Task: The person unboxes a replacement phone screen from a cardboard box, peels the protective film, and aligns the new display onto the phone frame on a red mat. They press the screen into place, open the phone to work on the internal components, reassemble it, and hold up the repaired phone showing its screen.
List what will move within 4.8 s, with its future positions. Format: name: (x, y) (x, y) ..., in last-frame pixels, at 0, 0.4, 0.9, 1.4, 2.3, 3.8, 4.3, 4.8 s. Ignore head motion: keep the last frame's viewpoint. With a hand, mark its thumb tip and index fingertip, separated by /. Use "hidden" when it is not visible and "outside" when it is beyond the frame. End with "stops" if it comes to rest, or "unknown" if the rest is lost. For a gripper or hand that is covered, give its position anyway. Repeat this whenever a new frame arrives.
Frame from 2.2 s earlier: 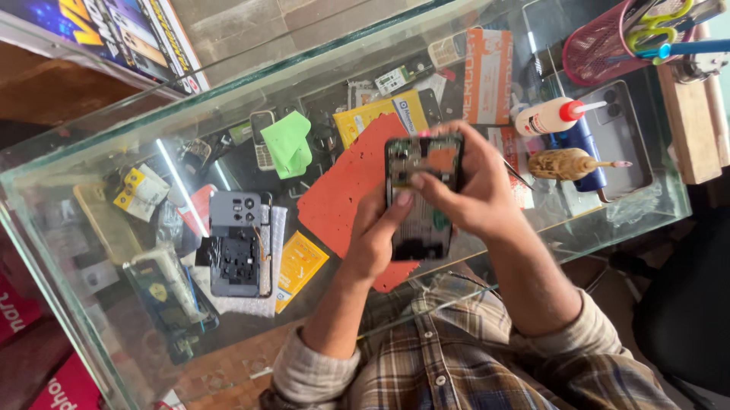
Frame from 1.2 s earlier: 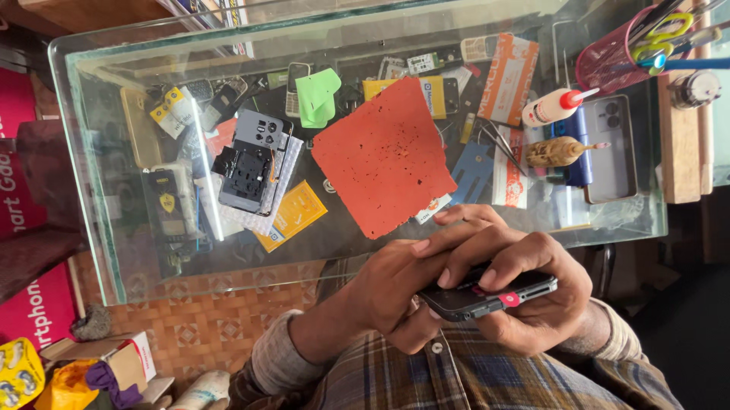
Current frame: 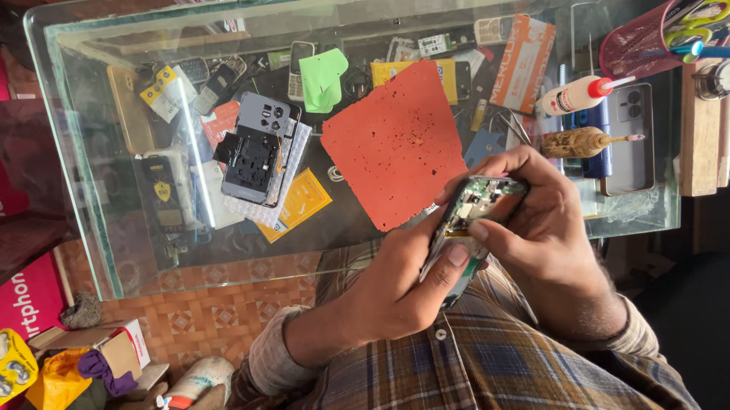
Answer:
black smartphone with exposed back: (465, 233) (473, 242) (474, 245) (473, 241) (482, 261) (488, 243) (482, 239) (479, 235)
left hand: (462, 246)/(478, 215) (464, 272)/(481, 229) (466, 278)/(471, 231) (455, 268)/(475, 247) (466, 283)/(492, 239) (477, 277)/(482, 243) (471, 270)/(471, 251) (469, 266)/(477, 250)
right hand: (477, 226)/(486, 178) (482, 255)/(476, 217) (481, 263)/(470, 217) (474, 242)/(505, 230) (465, 277)/(491, 264) (482, 254)/(507, 226) (480, 247)/(501, 216) (479, 239)/(496, 204)

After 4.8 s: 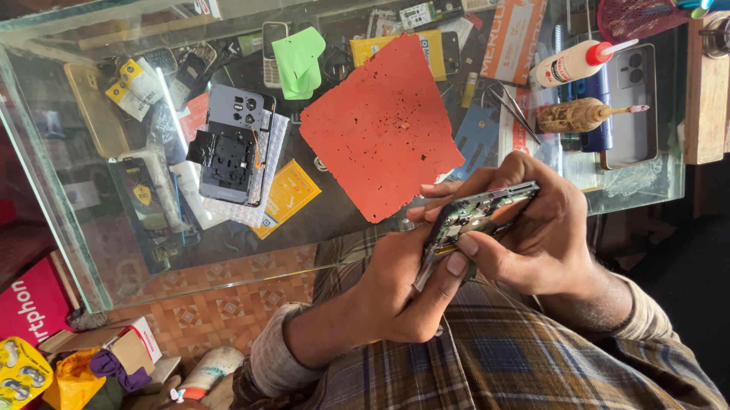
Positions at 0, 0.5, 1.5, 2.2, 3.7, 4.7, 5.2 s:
black smartphone with exposed back: (471, 228) (456, 224) (452, 227) (453, 226) (373, 207) (392, 202) (404, 208)
left hand: (461, 261)/(470, 243) (442, 248)/(460, 222) (438, 246)/(459, 220) (441, 248)/(459, 219) (361, 249)/(366, 178) (395, 186)/(378, 182) (420, 185)/(408, 180)
right hand: (470, 233)/(488, 194) (495, 218)/(499, 203) (486, 218)/(486, 203) (488, 217)/(498, 199) (450, 230)/(435, 217) (447, 218)/(434, 212) (444, 215)/(443, 218)

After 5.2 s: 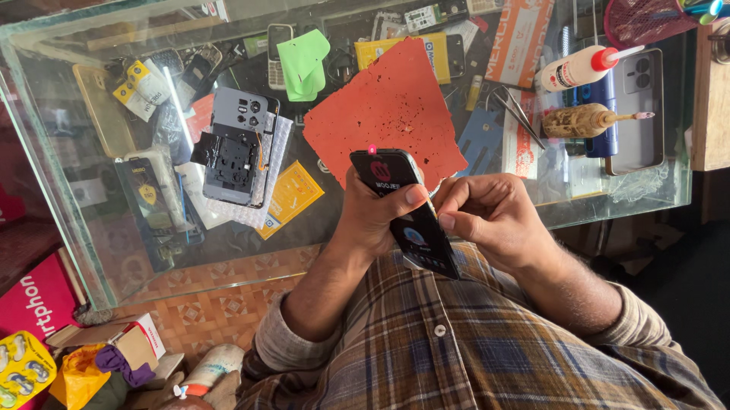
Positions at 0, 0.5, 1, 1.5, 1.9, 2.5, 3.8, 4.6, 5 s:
black smartphone with exposed back: (406, 213) (407, 212) (410, 215) (411, 215) (410, 214) (411, 215) (411, 213) (411, 234) (396, 213)
left hand: (422, 191)/(411, 185) (426, 188)/(414, 184) (428, 190)/(417, 187) (429, 188)/(418, 187) (429, 188)/(420, 188) (429, 186)/(422, 186) (415, 190)/(405, 178) (425, 208)/(417, 202) (408, 181)/(397, 177)
right hand: (447, 221)/(445, 224) (449, 220)/(449, 225) (450, 222)/(453, 227) (450, 221)/(453, 226) (450, 221)/(452, 224) (450, 220)/(452, 223) (438, 223)/(440, 227) (440, 243)/(446, 252) (438, 223)/(424, 215)

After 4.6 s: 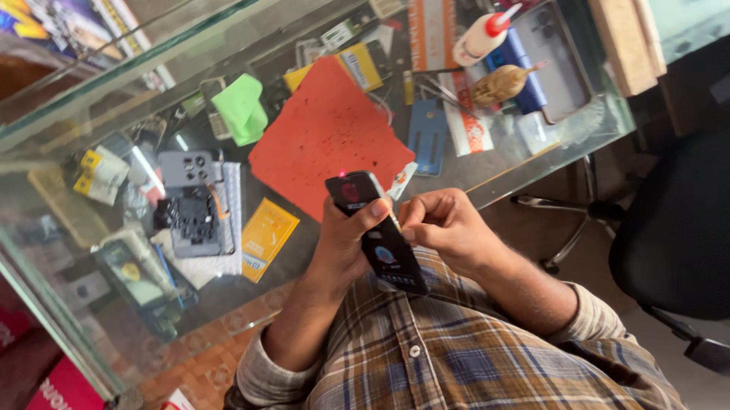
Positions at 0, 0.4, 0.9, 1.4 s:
black smartphone with exposed back: (378, 232) (358, 216) (348, 164) (339, 146)
left hand: (383, 203)/(375, 200) (359, 183)/(349, 182) (314, 161)/(326, 157) (338, 173)/(318, 158)
right hand: (407, 233)/(417, 239) (399, 213)/(386, 211) (371, 173)/(367, 160) (361, 149)/(361, 133)

